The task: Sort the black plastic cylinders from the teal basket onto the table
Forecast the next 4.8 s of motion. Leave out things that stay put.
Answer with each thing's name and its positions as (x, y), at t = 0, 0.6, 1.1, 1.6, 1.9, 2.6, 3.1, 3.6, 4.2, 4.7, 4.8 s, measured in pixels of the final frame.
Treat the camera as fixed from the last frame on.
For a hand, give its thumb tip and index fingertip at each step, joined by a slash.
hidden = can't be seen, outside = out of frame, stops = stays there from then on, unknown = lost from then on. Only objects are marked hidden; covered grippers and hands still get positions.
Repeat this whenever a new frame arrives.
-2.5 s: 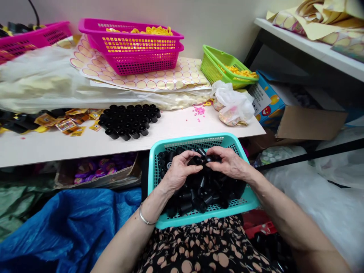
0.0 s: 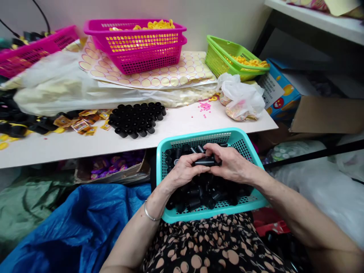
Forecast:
black plastic cylinder: (204, 161) (195, 158) (144, 146) (143, 135) stops
black plastic cylinder: hidden hidden hidden hidden hidden (213, 154) (213, 154) (158, 142) (127, 138) stops
left hand: (210, 168)/(212, 156) (203, 166)/(203, 153) (153, 145)/(147, 141) (161, 139)/(154, 136) (208, 168)/(217, 166) (212, 157)/(211, 150) (214, 158)/(214, 151) (165, 144)/(155, 137) (136, 141)/(126, 137) (210, 169)/(215, 164) (213, 170)/(218, 165)
right hand: (212, 167)/(204, 152) (218, 143)/(213, 150) (212, 165)/(212, 153) (222, 158)/(222, 147) (223, 164)/(219, 152) (219, 163)/(212, 154) (214, 163)/(210, 156) (221, 151)/(221, 144) (220, 162)/(207, 155) (226, 160)/(221, 154) (228, 161)/(225, 153)

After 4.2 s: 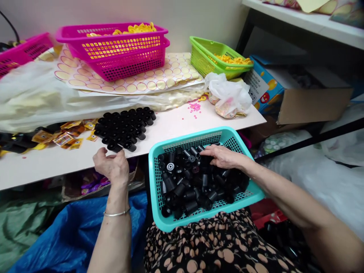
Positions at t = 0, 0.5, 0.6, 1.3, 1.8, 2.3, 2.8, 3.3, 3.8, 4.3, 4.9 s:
black plastic cylinder: hidden hidden hidden (201, 154) (184, 148) (188, 149) (193, 150) (199, 152) (202, 160) (201, 158) (105, 154)
left hand: (125, 150)/(113, 147) (204, 171)/(209, 165) (207, 172)/(212, 165) (205, 151)/(198, 155) (187, 145)/(186, 142) (196, 154)/(197, 150) (205, 161)/(203, 157) (210, 160)/(208, 149) (207, 168)/(209, 157) (209, 167)/(208, 151) (121, 152)/(104, 150)
right hand: (213, 161)/(200, 156) (219, 160)/(213, 154) (221, 161)/(217, 153) (218, 159)/(218, 149) (220, 154)/(219, 147) (216, 162)/(214, 151) (217, 157)/(217, 145) (216, 153)/(216, 149) (213, 156)/(213, 144) (208, 164)/(203, 152) (213, 158)/(210, 155)

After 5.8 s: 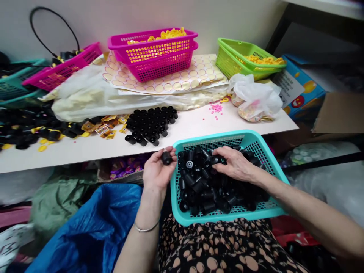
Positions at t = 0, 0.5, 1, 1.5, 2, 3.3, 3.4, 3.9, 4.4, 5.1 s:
black plastic cylinder: (166, 158) (186, 159) hidden hidden hidden (217, 163) (219, 165) (217, 162) (198, 158) (163, 156)
black plastic cylinder: hidden hidden hidden hidden (227, 166) (231, 165) (233, 166) (230, 164) (208, 152) (173, 125)
left hand: (161, 151)/(167, 147) (193, 151)/(194, 152) (201, 165)/(209, 164) (209, 169)/(216, 170) (215, 173)/(219, 170) (219, 159)/(217, 160) (220, 160)/(217, 160) (217, 156)/(214, 158) (206, 148)/(203, 150) (161, 149)/(163, 144)
right hand: (216, 165)/(212, 158) (217, 162)/(214, 156) (222, 168)/(219, 161) (226, 170)/(222, 164) (229, 171)/(225, 164) (229, 173)/(226, 164) (228, 173)/(225, 164) (224, 170)/(222, 165) (211, 155)/(209, 150) (173, 127)/(174, 126)

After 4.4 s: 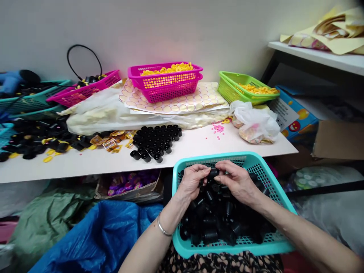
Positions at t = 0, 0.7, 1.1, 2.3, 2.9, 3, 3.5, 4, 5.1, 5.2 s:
black plastic cylinder: (204, 179) (169, 174) (171, 179) (191, 187) (188, 184) (188, 183) (191, 179) (195, 178) (138, 156) (133, 154)
black plastic cylinder: (214, 174) (180, 144) stops
left hand: (211, 170)/(208, 171) (168, 167)/(170, 162) (174, 173)/(176, 170) (195, 182)/(194, 177) (188, 175)/(188, 175) (188, 175)/(187, 175) (190, 171)/(188, 174) (191, 170)/(191, 174) unknown
right hand: (216, 176)/(214, 171) (179, 145)/(180, 144) (196, 182)/(193, 182) (208, 186)/(201, 179) (207, 183)/(204, 178) (206, 183)/(204, 179) (206, 180)/(205, 177) (204, 184)/(200, 184) (217, 184)/(208, 185) (217, 186)/(207, 186)

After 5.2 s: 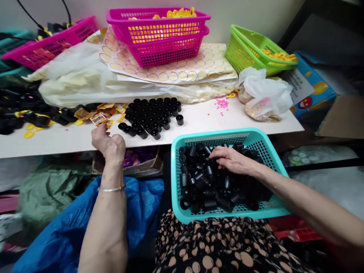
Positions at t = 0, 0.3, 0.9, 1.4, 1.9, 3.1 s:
black plastic cylinder: hidden hidden (192, 156) (186, 143) (188, 154) (198, 155)
right hand: (219, 162)/(208, 162) (218, 162)/(211, 161) (203, 169)/(203, 167) (199, 173)/(192, 169) (210, 157)/(205, 147) (205, 157)/(197, 148)

